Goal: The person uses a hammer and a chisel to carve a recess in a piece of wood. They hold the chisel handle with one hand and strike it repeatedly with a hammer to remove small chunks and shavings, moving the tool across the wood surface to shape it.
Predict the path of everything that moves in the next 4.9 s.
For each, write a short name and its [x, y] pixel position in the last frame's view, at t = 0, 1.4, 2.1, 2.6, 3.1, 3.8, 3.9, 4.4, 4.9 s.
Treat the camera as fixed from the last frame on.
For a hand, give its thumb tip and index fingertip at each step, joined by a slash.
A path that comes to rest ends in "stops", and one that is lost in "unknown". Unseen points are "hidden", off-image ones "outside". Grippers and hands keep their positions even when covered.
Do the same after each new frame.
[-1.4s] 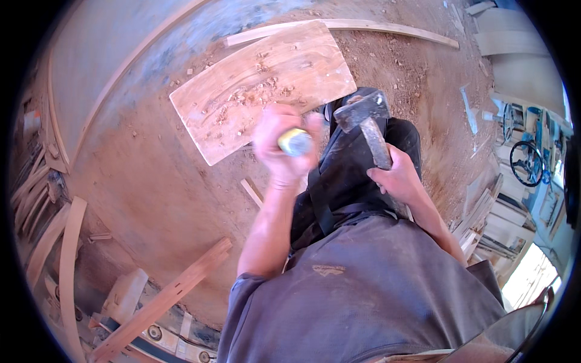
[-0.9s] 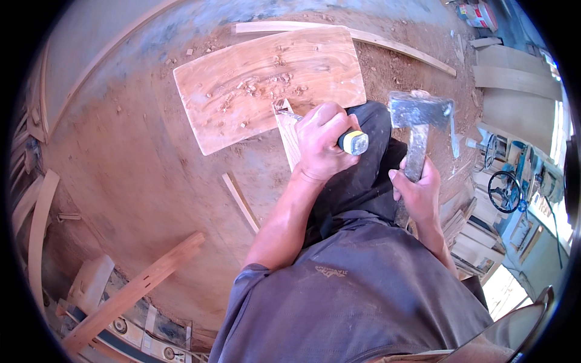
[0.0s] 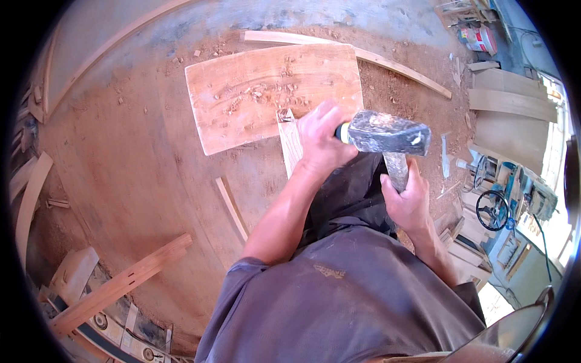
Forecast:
chisel with black and yellow handle: [339, 132] [340, 133] [351, 171] [327, 150] [323, 134] [237, 141] [256, 87] [268, 101] [293, 80]
hatchet-style hammer with wooden handle: [392, 150] [395, 160] [402, 174] [403, 176] [379, 161] [389, 177] [388, 176] [387, 163] [389, 143]
left hand: [351, 120]/[347, 122] [355, 128]/[346, 126] [364, 150]/[358, 158] [345, 135]/[340, 141] [346, 120]/[332, 122] [261, 128]/[247, 88] [256, 101]/[236, 31] [255, 84]/[254, 78] [316, 98]/[313, 94]
right hand: [385, 172]/[395, 160] [385, 177]/[392, 168] [383, 200]/[391, 193] [385, 203]/[392, 195] [376, 180]/[384, 168] [377, 208]/[386, 199] [377, 206]/[383, 197] [379, 193]/[381, 183] [383, 173]/[385, 161]

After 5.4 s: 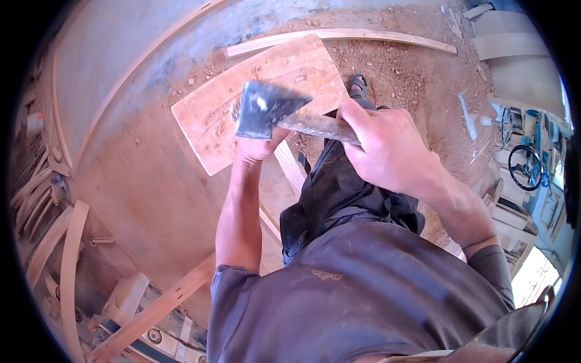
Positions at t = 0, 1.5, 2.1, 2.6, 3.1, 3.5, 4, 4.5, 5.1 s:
chisel with black and yellow handle: hidden [248, 120] [200, 161] [271, 188] [270, 171] [215, 167] [225, 137] [228, 132] [223, 125]
hatchet-style hammer with wooden handle: [295, 121] [306, 117] [387, 165] [382, 104] [387, 103] [379, 129] [354, 143] [359, 148] [359, 151]
pale wooden beam with notched end: [289, 163] [289, 163] [289, 163] [276, 157] [278, 154] [283, 160] stops
left hand: [292, 123]/[288, 112] [277, 117]/[277, 108] [188, 134]/[185, 139] [280, 171]/[271, 172] [288, 162]/[260, 166] [234, 149]/[227, 152] [210, 120]/[206, 115] [232, 120]/[228, 113] [236, 118]/[234, 112]
right hand: [350, 139]/[347, 120] [351, 151]/[351, 131] [385, 196]/[389, 184] [391, 125]/[387, 113] [389, 124]/[385, 114] [374, 159]/[373, 145] [362, 178]/[365, 161] [365, 182]/[368, 166] [367, 184]/[368, 168]

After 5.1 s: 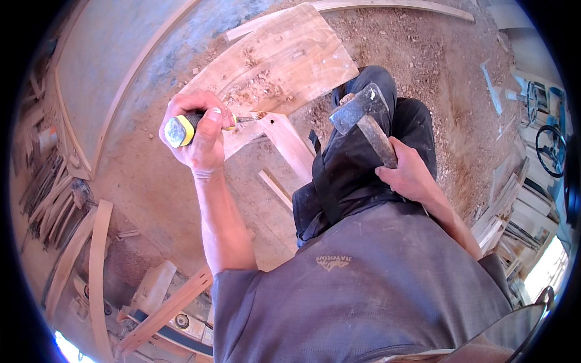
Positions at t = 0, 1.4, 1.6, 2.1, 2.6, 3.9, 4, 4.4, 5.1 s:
chisel with black and yellow handle: [200, 123] [212, 113] [213, 112] [219, 120] [226, 134] [192, 103] [195, 117] [215, 140] [210, 143]
hatchet-style hammer with wooden handle: [371, 130] [370, 131] [370, 131] [288, 110] [259, 122] [397, 100] [392, 100] [385, 97] [380, 101]
left hand: [212, 112]/[210, 106] [232, 103]/[227, 97] [235, 103]/[230, 100] [265, 110]/[259, 99] [248, 117]/[244, 104] [162, 102]/[162, 94] [162, 121]/[168, 115] [196, 143]/[197, 140] [196, 142]/[193, 141]
right hand: [381, 169]/[383, 149] [379, 170]/[382, 150] [379, 170]/[382, 150] [345, 139]/[341, 117] [335, 140]/[325, 118] [391, 136]/[393, 122] [388, 138]/[390, 124] [385, 133]/[385, 117] [382, 139]/[385, 126]

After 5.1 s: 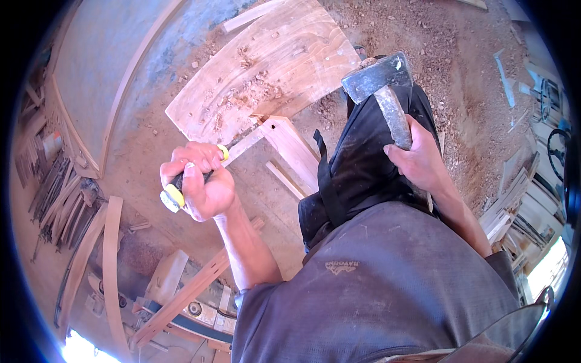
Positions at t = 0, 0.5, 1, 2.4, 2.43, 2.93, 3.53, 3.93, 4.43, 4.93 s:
chisel with black and yellow handle: [205, 168] [218, 164] [229, 149] [284, 151] [282, 151] [279, 164] [281, 178] [269, 185] [198, 180] [196, 149]
hatchet-style hammer with wooden handle: [389, 103] [249, 144] [236, 174] [281, 104] [277, 106] [277, 125] [345, 75] [363, 72] [370, 123] [361, 119]
pale wooden beam with notched end: [291, 148] [291, 148] [291, 148] [284, 140] [279, 138] [275, 148] [290, 150] [278, 153] [278, 142] [278, 142]
left hand: [190, 169]/[188, 167] [223, 128]/[219, 131] [253, 127]/[247, 123] [297, 147]/[275, 150] [298, 148]/[276, 151] [294, 159]/[276, 158] [289, 164]/[282, 163] [276, 166]/[269, 171] [185, 181]/[182, 148] [200, 154]/[175, 136]
right hand: [390, 147]/[393, 131] [341, 153]/[328, 132] [321, 178]/[312, 158] [297, 127]/[301, 117] [294, 131]/[298, 123] [286, 147]/[292, 142] [353, 99]/[348, 92] [363, 97]/[359, 89] [363, 150]/[369, 143] [356, 154]/[362, 142]

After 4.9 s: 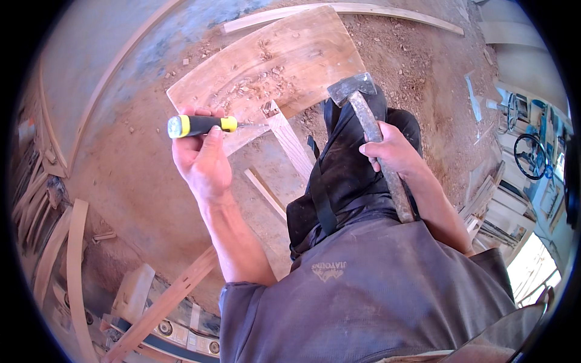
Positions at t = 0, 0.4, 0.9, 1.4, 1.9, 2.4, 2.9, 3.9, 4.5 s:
chisel with black and yellow handle: [214, 124] [238, 167] [319, 161] [311, 137] [309, 128] [308, 148] [317, 129] [309, 148] [307, 142]
hatchet-style hammer with wooden handle: [366, 118] [369, 117] [382, 111] [391, 103] [383, 101] [386, 96] [441, 160] [421, 131] [422, 132]
left hand: [218, 130]/[193, 106] [261, 140]/[249, 147] [337, 151]/[325, 153] [313, 139]/[308, 96] [334, 111]/[303, 101] [335, 125]/[318, 137] [332, 104]/[319, 125] [318, 116]/[316, 134] [317, 113]/[312, 129]
right hand: [361, 147]/[365, 139] [364, 149]/[365, 137] [376, 149]/[382, 137] [383, 146]/[391, 133] [378, 143]/[384, 130] [380, 142]/[388, 129] [398, 161]/[402, 151] [401, 173]/[409, 152] [400, 173]/[408, 155]

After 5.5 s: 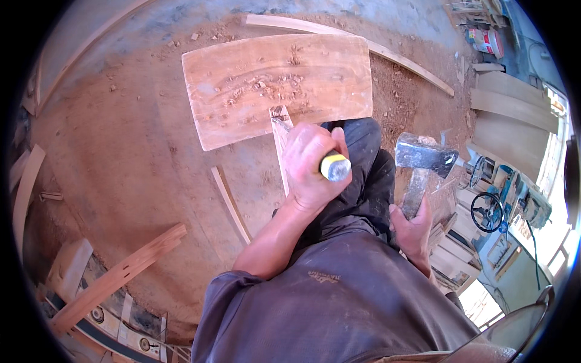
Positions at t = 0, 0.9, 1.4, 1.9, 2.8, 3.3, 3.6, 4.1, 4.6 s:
chisel with black and yellow handle: [327, 159] [322, 163] [306, 167] [261, 116] [267, 97] [264, 107] [280, 102] [264, 106] [209, 132]
hatchet-style hammer with wooden handle: [420, 176] [436, 177] [382, 194] [383, 184] [384, 180] [377, 186] [400, 167] [357, 136] [375, 194]
left hand: [337, 132]/[333, 147] [342, 136]/[336, 151] [321, 138]/[313, 151] [284, 111]/[269, 109] [261, 79]/[262, 59] [261, 82]/[258, 84] [296, 87]/[292, 89] [292, 101]/[288, 99] [230, 111]/[225, 114]
right hand: [393, 207]/[401, 196] [398, 205]/[411, 196] [372, 217]/[380, 202] [374, 218]/[383, 207] [376, 213]/[380, 203] [372, 218]/[378, 204] [389, 203]/[398, 186] [377, 179]/[383, 162] [370, 223]/[373, 213]

